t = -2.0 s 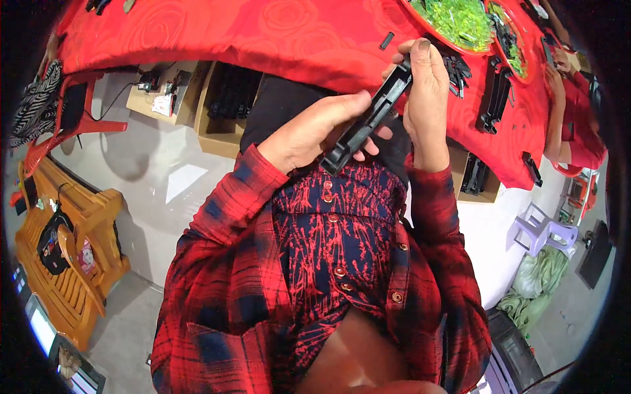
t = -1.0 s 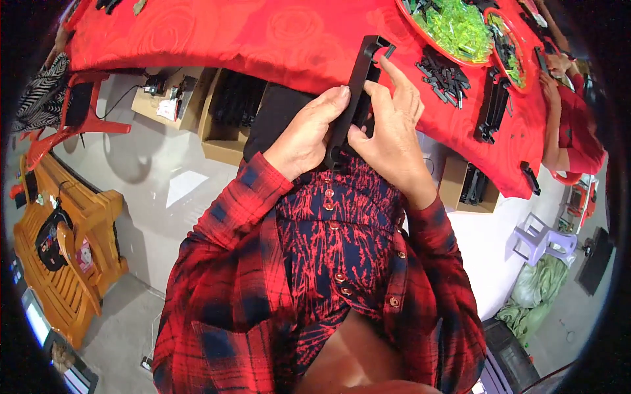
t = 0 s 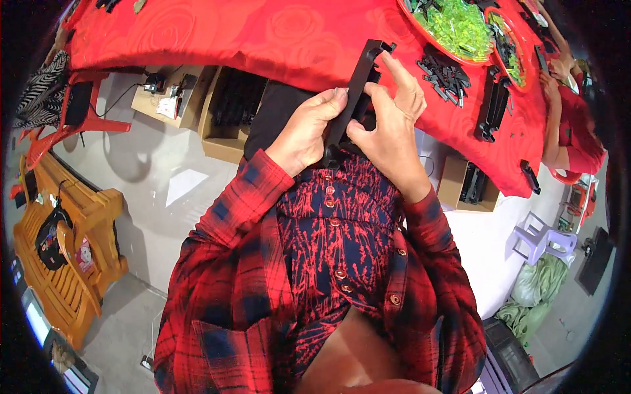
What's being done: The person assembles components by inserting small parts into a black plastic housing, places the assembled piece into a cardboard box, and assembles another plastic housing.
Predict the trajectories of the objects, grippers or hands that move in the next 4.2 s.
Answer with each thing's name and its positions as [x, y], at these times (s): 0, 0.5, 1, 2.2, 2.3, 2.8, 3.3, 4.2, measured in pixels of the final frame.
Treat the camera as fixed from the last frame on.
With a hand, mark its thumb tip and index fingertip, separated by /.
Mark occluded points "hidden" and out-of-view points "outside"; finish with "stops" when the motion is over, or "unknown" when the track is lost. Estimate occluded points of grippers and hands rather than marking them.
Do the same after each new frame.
black plastic housing: [354, 102] [365, 104] [349, 101] [365, 127] [366, 129] [327, 78] [339, 93] [335, 89]
left hand: [339, 93]/[357, 94] [335, 90]/[352, 91] [324, 102]/[327, 67] [332, 108]/[348, 91] [333, 108]/[347, 94] [328, 95]/[335, 79] [315, 89]/[348, 87] [314, 84]/[341, 84]
right hand: [356, 121]/[366, 93] [364, 117]/[379, 83] [352, 115]/[363, 84] [358, 117]/[352, 104] [359, 119]/[352, 105] [384, 101]/[380, 76] [385, 95]/[383, 75] [390, 97]/[381, 67]

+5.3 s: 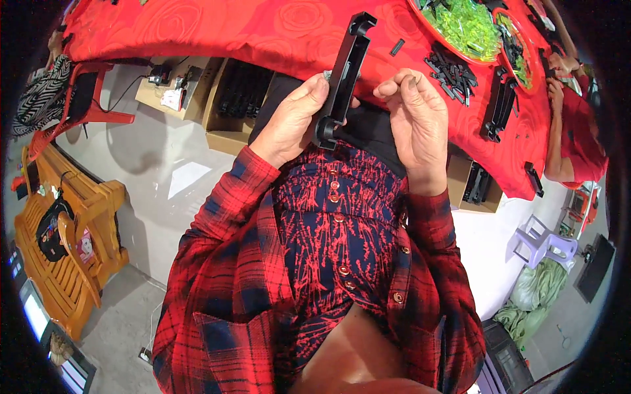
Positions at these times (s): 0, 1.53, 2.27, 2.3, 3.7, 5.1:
black plastic housing: [344, 81] [351, 81] [339, 76] [339, 76] [237, 107] hidden
left hand: [321, 76]/[349, 79] [332, 86]/[342, 78] [320, 88]/[325, 76] [319, 88]/[324, 76] [249, 116]/[239, 115] [229, 91]/[226, 87]
right hand: [415, 80]/[395, 79] [349, 106]/[379, 49] [338, 105]/[362, 45] [337, 105]/[361, 45] [382, 60]/[379, 41] [396, 65]/[390, 53]

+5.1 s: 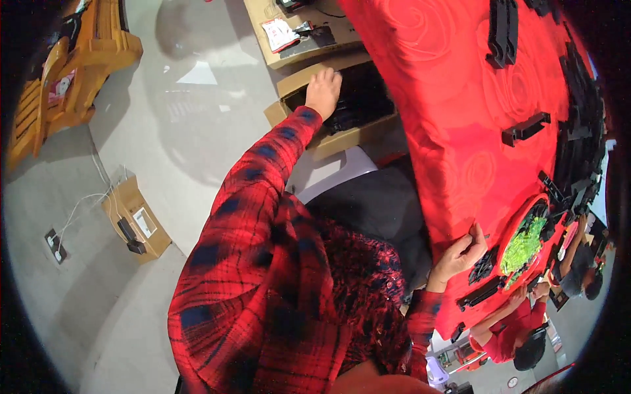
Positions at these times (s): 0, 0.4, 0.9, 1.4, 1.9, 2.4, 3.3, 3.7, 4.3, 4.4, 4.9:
black plastic housing: [525, 129] [525, 129] [525, 129] [525, 129] [525, 129] [525, 129] [529, 119] [499, 194] [504, 222] [504, 223] [484, 200]
left hand: [335, 85]/[336, 78] [327, 93]/[328, 84] [315, 86]/[299, 91] [307, 88]/[301, 94] [308, 87]/[301, 90] [304, 98]/[302, 88] [505, 117]/[528, 94] [480, 168]/[505, 166] [509, 220]/[505, 197] [510, 214]/[502, 213] [498, 182]/[492, 192]
right hand: [470, 235]/[476, 226] [468, 235]/[474, 225] [466, 235]/[473, 225] [465, 235]/[472, 224] [465, 233]/[471, 223] [460, 231]/[468, 220] [450, 229]/[464, 222] [475, 249]/[501, 248] [482, 243]/[496, 242] [481, 241]/[496, 238] [529, 261]/[535, 259]

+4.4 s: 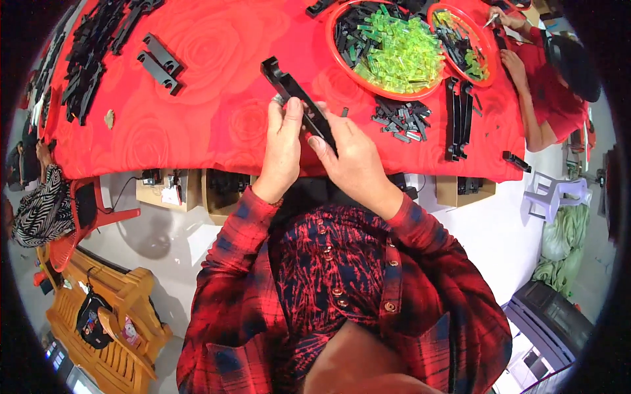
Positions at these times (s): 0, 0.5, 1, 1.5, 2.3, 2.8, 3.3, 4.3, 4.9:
black plastic housing: [303, 106] [292, 116] [287, 118] [290, 117] [286, 118] [289, 117] [287, 118] [327, 203] [330, 202]
large red bowl of green and black parts: [386, 48] [382, 51] [385, 50] [375, 53] [359, 52] [364, 53] [363, 54] [368, 77] [368, 77]
small translucent green insert: hidden hidden hidden hidden hidden hidden hidden [390, 178] [331, 197]
left hand: [290, 99]/[303, 100] [272, 100]/[301, 96] [268, 102]/[300, 99] [270, 102]/[303, 100] [267, 104]/[301, 101] [270, 100]/[302, 96] [268, 103]/[297, 98] [311, 176]/[346, 171] [317, 183]/[339, 179]
right hand: [316, 140]/[330, 113] [424, 46]/[427, 35] [366, 93]/[369, 84] [353, 98]/[352, 88] [408, 50]/[408, 42] [412, 47]/[411, 39] [412, 51]/[412, 45] [404, 169]/[403, 157] [336, 185]/[338, 182]

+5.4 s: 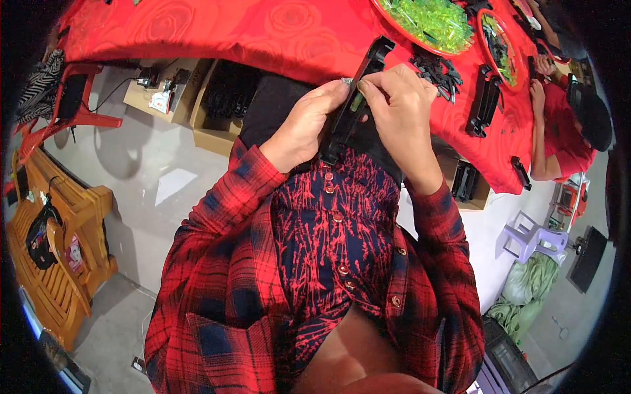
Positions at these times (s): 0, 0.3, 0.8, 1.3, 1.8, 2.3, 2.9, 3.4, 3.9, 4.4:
black plastic housing: [355, 101] [353, 102] [352, 101] [354, 101] [352, 101] [350, 106] [346, 118] [362, 75] [331, 74] [344, 95]
small translucent green insert: [356, 101] [354, 103] [355, 100] [362, 93] hidden hidden [391, 72] [421, 66] [417, 61] [357, 68]
left hand: [343, 82]/[363, 87] [341, 83]/[361, 87] [343, 84]/[359, 84] [348, 88]/[365, 89] [344, 86]/[359, 90] [343, 91]/[355, 95] [345, 96]/[354, 101] [333, 89]/[358, 82] [311, 52]/[342, 51] [329, 63]/[360, 74]
right hand: [365, 88]/[370, 87] [365, 92]/[368, 89] [363, 95]/[367, 86] [367, 93]/[373, 88] [363, 96]/[368, 92] [364, 100]/[369, 97] [398, 74]/[410, 71] [437, 65]/[435, 73] [436, 65]/[433, 68] [376, 65]/[379, 60]

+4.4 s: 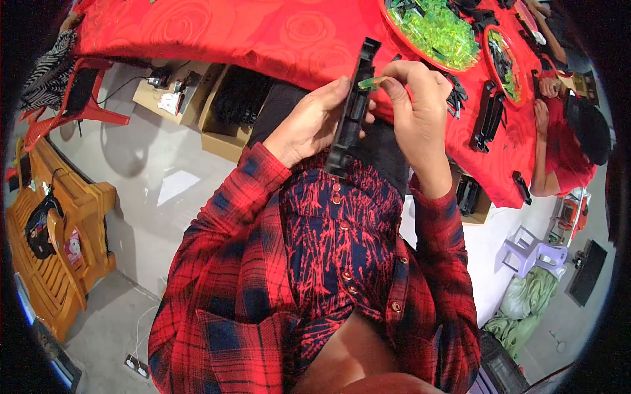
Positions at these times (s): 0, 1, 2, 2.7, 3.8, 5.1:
small translucent green insert: [369, 83] [360, 107] [354, 110] hidden hidden hidden
left hand: [341, 75]/[370, 88] [350, 86]/[368, 90] [349, 89]/[366, 93] [341, 88]/[360, 88] stops
right hand: [387, 81]/[390, 76] [369, 93]/[372, 90] [363, 100]/[364, 97] [352, 106]/[371, 81] [350, 117]/[364, 93] [352, 113]/[365, 95]

